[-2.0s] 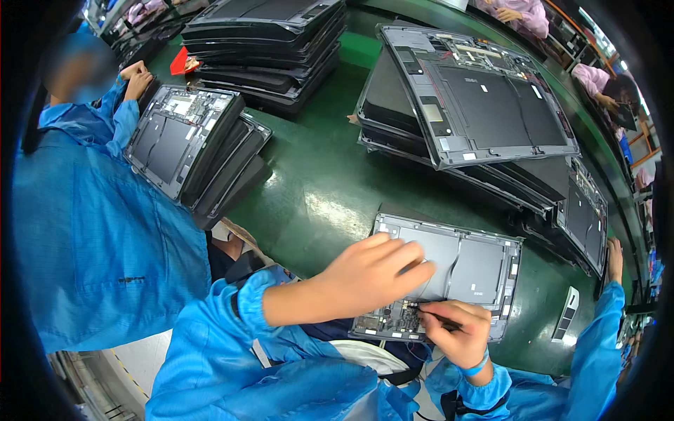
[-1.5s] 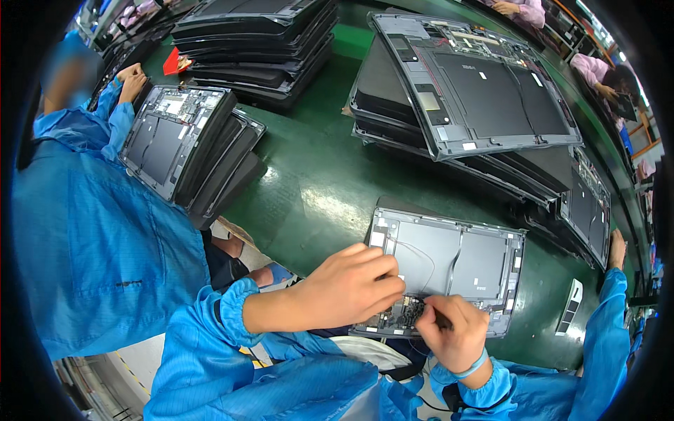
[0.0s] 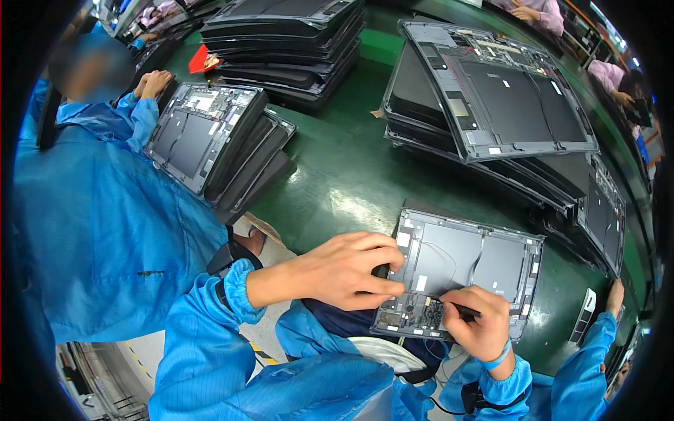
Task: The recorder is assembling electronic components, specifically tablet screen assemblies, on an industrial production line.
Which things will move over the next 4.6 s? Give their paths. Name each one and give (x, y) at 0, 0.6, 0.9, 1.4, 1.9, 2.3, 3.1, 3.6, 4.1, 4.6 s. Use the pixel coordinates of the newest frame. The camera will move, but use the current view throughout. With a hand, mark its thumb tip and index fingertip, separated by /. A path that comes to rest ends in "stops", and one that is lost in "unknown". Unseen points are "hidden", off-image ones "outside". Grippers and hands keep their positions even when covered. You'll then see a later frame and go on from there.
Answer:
thin black pry tool: (463, 310) (471, 308) (470, 309) (489, 285) (441, 262) (441, 260) (456, 223) (456, 231) (460, 242) (455, 291)
left hand: (383, 296)/(399, 292) (384, 294)/(397, 289) (384, 293)/(399, 288) (388, 284)/(396, 279) (398, 255)/(404, 240) (395, 253)/(405, 242) (400, 250)/(411, 241) stops
right hand: (449, 304)/(445, 300) (452, 306)/(450, 299) (450, 306)/(450, 299) (462, 286)/(460, 280) (432, 260)/(440, 242) (446, 259)/(444, 253) (438, 230)/(430, 229) (439, 239)/(436, 232) (440, 242)/(440, 235) (434, 286)/(435, 277)

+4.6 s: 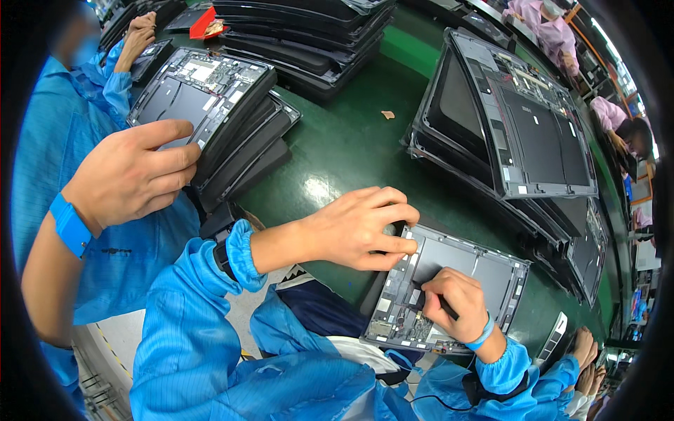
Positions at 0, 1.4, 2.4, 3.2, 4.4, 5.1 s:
open gray tablet assembly: (449, 290) (451, 288) (451, 289) (451, 289) (451, 289) (406, 370)
thin black pry tool: (444, 305) (445, 306) (438, 321) (457, 330) (460, 339) (455, 333)
left hand: (394, 254)/(410, 250) (387, 295)/(402, 288) (383, 306)/(403, 290) (373, 321)/(404, 299) (365, 303)/(378, 290) (305, 229)/(312, 182)
right hand: (424, 297)/(428, 290) (426, 300)/(423, 299) (416, 312)/(418, 309) (438, 320)/(440, 317) (447, 321)/(448, 322) (475, 378)/(474, 354)

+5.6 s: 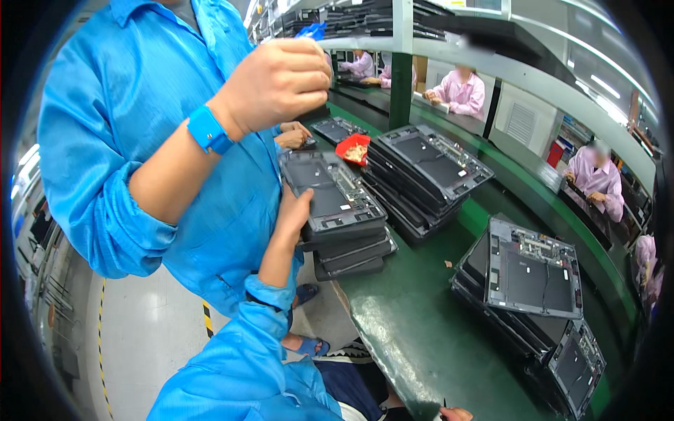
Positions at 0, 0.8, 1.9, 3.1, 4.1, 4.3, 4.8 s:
open gray tablet assembly: (329, 192) (321, 208) stops
open gray tablet assembly: (535, 269) (530, 288) (416, 379) (441, 366) stops
thin black pry tool: (444, 405) hidden (490, 400) (481, 414) (424, 398) (423, 396) (434, 395)
left hand: (292, 81)/(292, 78) (527, 254)/(495, 241) (292, 329)/(316, 326) (390, 366)/(401, 359) (398, 377)/(407, 367) (397, 375)/(406, 367) (410, 370)/(416, 360)
right hand: outside/(441, 410) (511, 327)/(495, 331) (471, 395)/(469, 391) (463, 407)/(466, 404) (413, 389)/(419, 383) (415, 390)/(420, 383) (419, 386)/(425, 383)

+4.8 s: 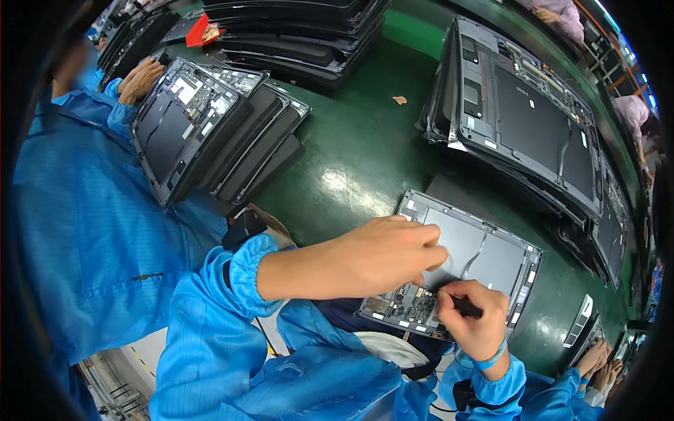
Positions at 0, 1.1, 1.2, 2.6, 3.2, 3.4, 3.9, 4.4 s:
thin black pry tool: (463, 306) (461, 306) (460, 304) (461, 238) (462, 238) (465, 248) (427, 278) (455, 285)
left hand: (418, 281)/(420, 265) (377, 278)/(392, 274) (376, 278)/(392, 273) (395, 232)/(410, 225) (395, 231)/(412, 222) (395, 233)/(412, 223) (395, 229)/(414, 221) (390, 277)/(416, 261)
right hand: (439, 299)/(445, 294) (440, 296)/(447, 295) (440, 296)/(447, 295) (434, 233)/(443, 231) (437, 235)/(445, 233) (438, 242)/(446, 239) (421, 286)/(428, 278) (435, 271)/(442, 272)

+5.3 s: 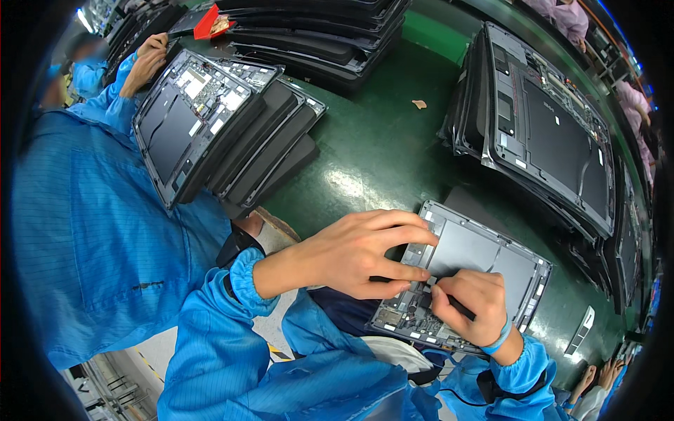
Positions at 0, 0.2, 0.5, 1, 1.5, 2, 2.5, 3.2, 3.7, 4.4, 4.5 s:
open gray tablet assembly: (463, 280) (463, 280) (463, 280) (463, 280) (463, 280) (463, 280) (419, 297) outside outside stops
open gray tablet assembly: (550, 126) (550, 126) (550, 126) (550, 126) (550, 126) (550, 126) (550, 126) (550, 126) (540, 125) (621, 151) (520, 200)
thin black pry tool: (457, 305) (454, 314) (470, 317) (473, 320) (489, 345) hidden hidden (486, 356) hidden hidden hidden
left hand: (403, 282)/(427, 278) (404, 284)/(428, 279) (394, 304)/(420, 294) (388, 298)/(412, 291) (391, 293)/(408, 284) (469, 250)/(472, 195) (427, 302)/(421, 255) outside (545, 80)/(511, 53) (603, 135)/(550, 44) (391, 256)/(370, 172)
right hand: (434, 293)/(443, 291) (432, 302)/(440, 300) (447, 305)/(455, 306) (451, 309)/(463, 310) (468, 323)/(476, 326) (459, 350)/(459, 343) (456, 359)/(455, 353) (485, 338)/(486, 338) (512, 284)/(493, 261) (574, 235)/(568, 203) (555, 273)/(577, 232)

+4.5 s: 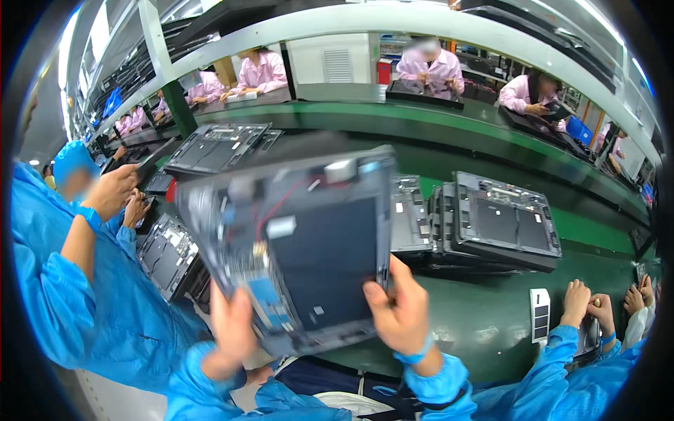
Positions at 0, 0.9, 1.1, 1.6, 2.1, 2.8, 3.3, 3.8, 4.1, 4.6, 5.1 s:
open gray tablet assembly: (295, 253) (390, 320) stops
thin black pry tool: hidden (439, 335) (417, 332) (394, 338) (371, 347) (387, 357) (396, 339) stops
left hand: (252, 294)/(241, 264) (332, 333)/(339, 320) (332, 343)/(333, 333) (369, 309)/(365, 301) (354, 347)/(351, 339) (353, 347)/(351, 341) (356, 337)/(354, 319) (329, 350)/(332, 341) stops
right hand: (366, 282)/(378, 251) (427, 332)/(420, 336) (403, 336)/(399, 328) (378, 341)/(375, 337) (372, 352)/(369, 343) (375, 349)/(374, 341) (378, 338)/(382, 339) stops

